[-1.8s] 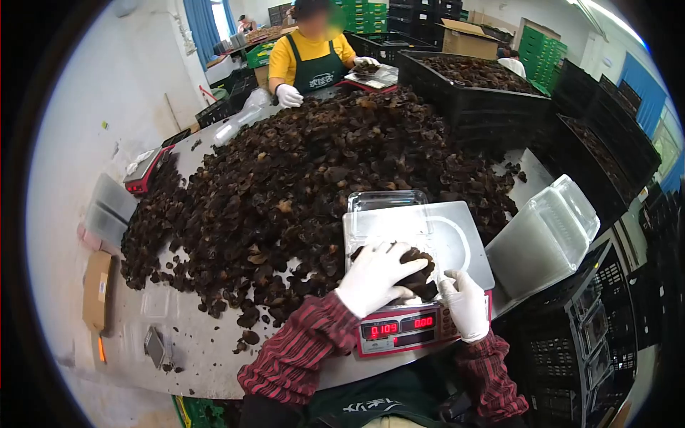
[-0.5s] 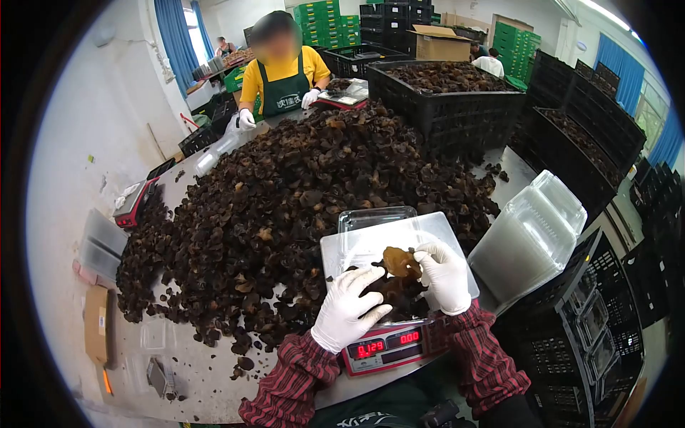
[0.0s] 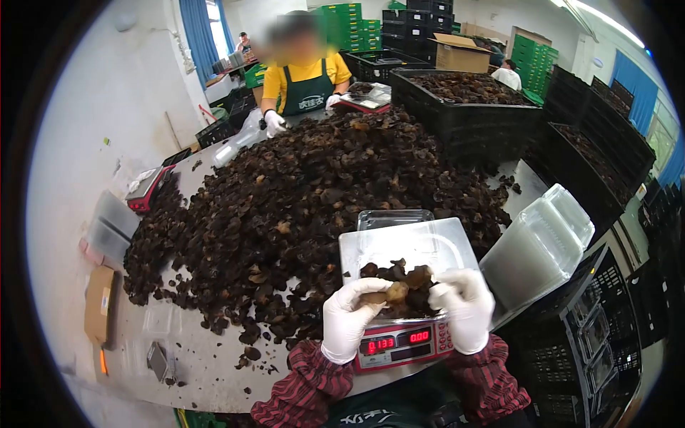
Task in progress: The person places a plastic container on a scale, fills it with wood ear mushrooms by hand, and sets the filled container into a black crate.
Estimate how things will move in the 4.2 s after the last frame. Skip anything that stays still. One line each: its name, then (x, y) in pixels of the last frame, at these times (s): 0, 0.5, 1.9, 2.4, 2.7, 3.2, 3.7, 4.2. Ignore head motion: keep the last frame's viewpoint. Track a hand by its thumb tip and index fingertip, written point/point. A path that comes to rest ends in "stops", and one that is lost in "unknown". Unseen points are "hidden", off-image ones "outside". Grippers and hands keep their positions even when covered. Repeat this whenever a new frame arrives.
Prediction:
small brown wood ear piece: (383, 295) (221, 374) hidden hidden hidden hidden hidden hidden
handful of wood ear mushrooms: hidden hidden (283, 324) (383, 285) (378, 289) (378, 289) (378, 289) hidden
left hand: (383, 304)/(384, 283) (217, 375)/(219, 369) (281, 331)/(277, 315) (375, 303)/(382, 276) (352, 275)/(353, 259) (321, 278)/(324, 270) (315, 327)/(316, 320) (390, 297)/(395, 276)
right hand: (438, 286)/(438, 278) (472, 285)/(469, 288) (466, 290)/(458, 294) (459, 297)/(452, 302) (471, 297)/(463, 303) (470, 296)/(468, 313) (463, 298)/(459, 314) (463, 301)/(460, 318)

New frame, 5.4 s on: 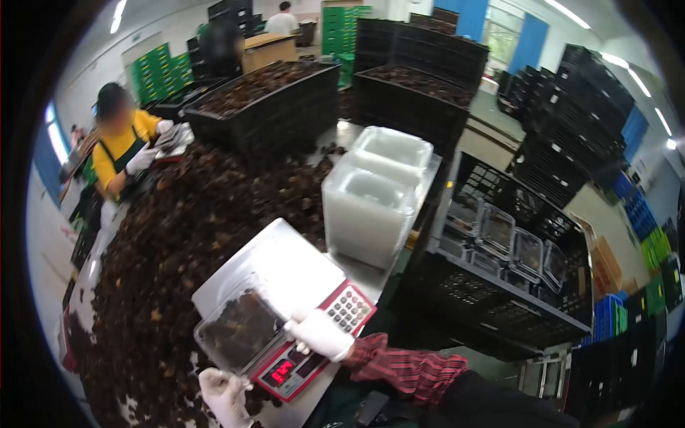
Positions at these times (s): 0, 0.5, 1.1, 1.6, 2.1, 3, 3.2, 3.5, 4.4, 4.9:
clear plastic clamshell container: (240, 331) (485, 208) (480, 235) hidden hidden hidden hidden hidden hidden hidden
left hand: (237, 380)/(221, 372) (262, 385)/(256, 371) (283, 408)/(280, 402) (246, 389)/(238, 380) (207, 370)/(208, 363) (162, 320)/(161, 308) (139, 322)/(135, 313) (172, 332)/(170, 334) outside (214, 335)/(206, 323)
right hand: (286, 325)/(291, 334) (534, 202)/(529, 206) (496, 248)/(497, 250) (429, 163)/(441, 170) (358, 192)/(375, 200) (361, 191)/(381, 199) stops

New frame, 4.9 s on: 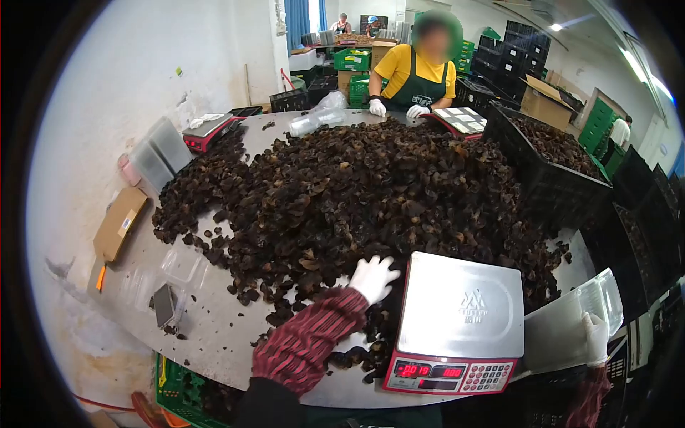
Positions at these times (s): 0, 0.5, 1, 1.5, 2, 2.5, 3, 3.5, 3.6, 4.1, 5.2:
clear plastic clamshell container: hidden hidden hidden hidden hidden hidden hidden (618, 283) (568, 275) (454, 307) (460, 304)
left hand: (387, 289)/(391, 275) (350, 276)/(361, 256) (322, 263)/(329, 258) (352, 344)/(356, 323) (310, 346)/(318, 336) (315, 340)/(314, 327) (297, 286)/(305, 282) (351, 269)/(350, 258) (316, 289)/(317, 279) (246, 378)/(238, 358) (257, 358)/(260, 354)
right hand: (585, 313)/(586, 330) (584, 315)/(586, 332) (585, 315)/(586, 331) (588, 313)/(585, 329) (591, 311)/(586, 325) (591, 311)/(587, 327) (582, 330)/(585, 334) (583, 335)/(586, 334) (538, 348)/(542, 340) (475, 353)/(488, 341) (504, 346)/(502, 350)

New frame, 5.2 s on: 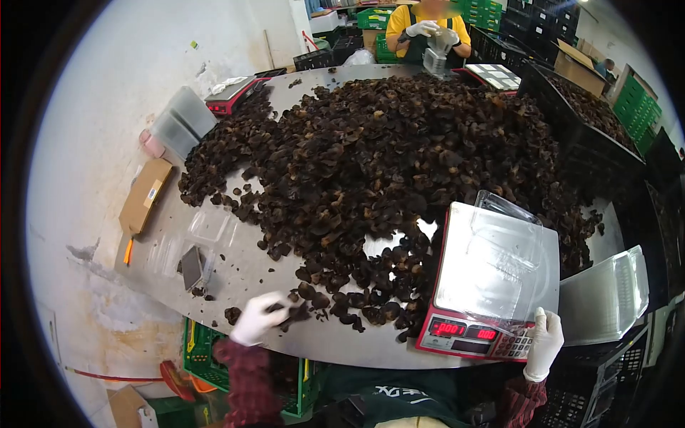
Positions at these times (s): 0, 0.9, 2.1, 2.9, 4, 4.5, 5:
clear plastic clamshell container: (501, 262) (501, 262) (501, 262) (480, 257) stops
handful of wood ear mushrooms: hidden hidden (323, 232) (481, 264) (487, 287) stops
handful of wood ear mushrooms: hidden hidden hidden hidden hidden (347, 273) (375, 267)
left hand: (287, 314)/(290, 310) (279, 253)/(277, 246) (333, 234)/(332, 226) (475, 292)/(494, 279) (258, 305)/(263, 294) (337, 276)/(347, 262) (373, 272)/(379, 264)
right hand: (540, 310)/(538, 315) (546, 306)/(541, 312) (546, 311)/(542, 319) (507, 302)/(502, 310) (544, 302)/(536, 310) (538, 308)/(531, 313) (522, 307)/(521, 305)

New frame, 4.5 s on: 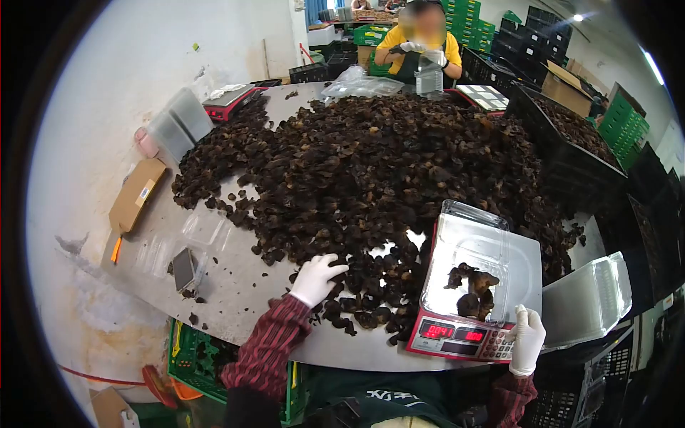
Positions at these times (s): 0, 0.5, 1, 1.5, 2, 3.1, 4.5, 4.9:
handful of wood ear mushrooms: (340, 278) (366, 273) (458, 279) (464, 290) stops
left hand: (331, 281)/(341, 267) (365, 278)/(372, 270) (456, 299)/(469, 291) (359, 242)/(364, 229) (464, 296)/(472, 280) (424, 253)/(429, 246) (478, 267)/(493, 259) (440, 228)/(440, 216)
right hand: (522, 308)/(515, 314) (507, 307)/(506, 307) (497, 303)/(496, 303) (503, 302)/(502, 302) (505, 300)/(507, 296) (517, 305)/(515, 303) (511, 309)/(510, 307) (518, 313)/(517, 310)

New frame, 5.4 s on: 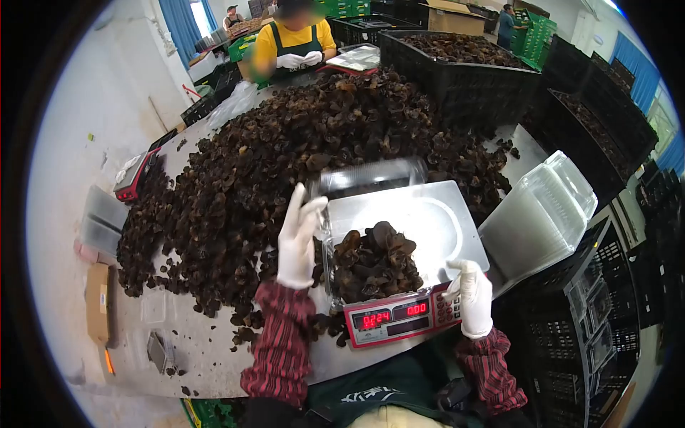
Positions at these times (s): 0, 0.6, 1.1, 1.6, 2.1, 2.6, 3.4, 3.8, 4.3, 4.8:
clear plastic clamshell container: (375, 238) (363, 262) (586, 275) (595, 352) (578, 368) (581, 380) hidden hidden hidden hidden
left hand: (311, 223)/(311, 195) (329, 308)/(312, 278) (380, 337)/(379, 309) (392, 362)/(400, 354) (399, 364)/(410, 362) (404, 360)/(413, 356) (375, 361)/(385, 351) (303, 234)/(306, 227) (270, 224)/(267, 203) (291, 272)/(296, 247)
right hand: (468, 262)/(447, 266) (418, 288)/(415, 293) (620, 314)/(613, 318) (609, 343)/(598, 359) (580, 353)/(574, 368) (588, 382)/(587, 386) (534, 222)/(546, 223) (538, 220)/(547, 226) (541, 219)/(551, 226) (535, 217)/(544, 225)

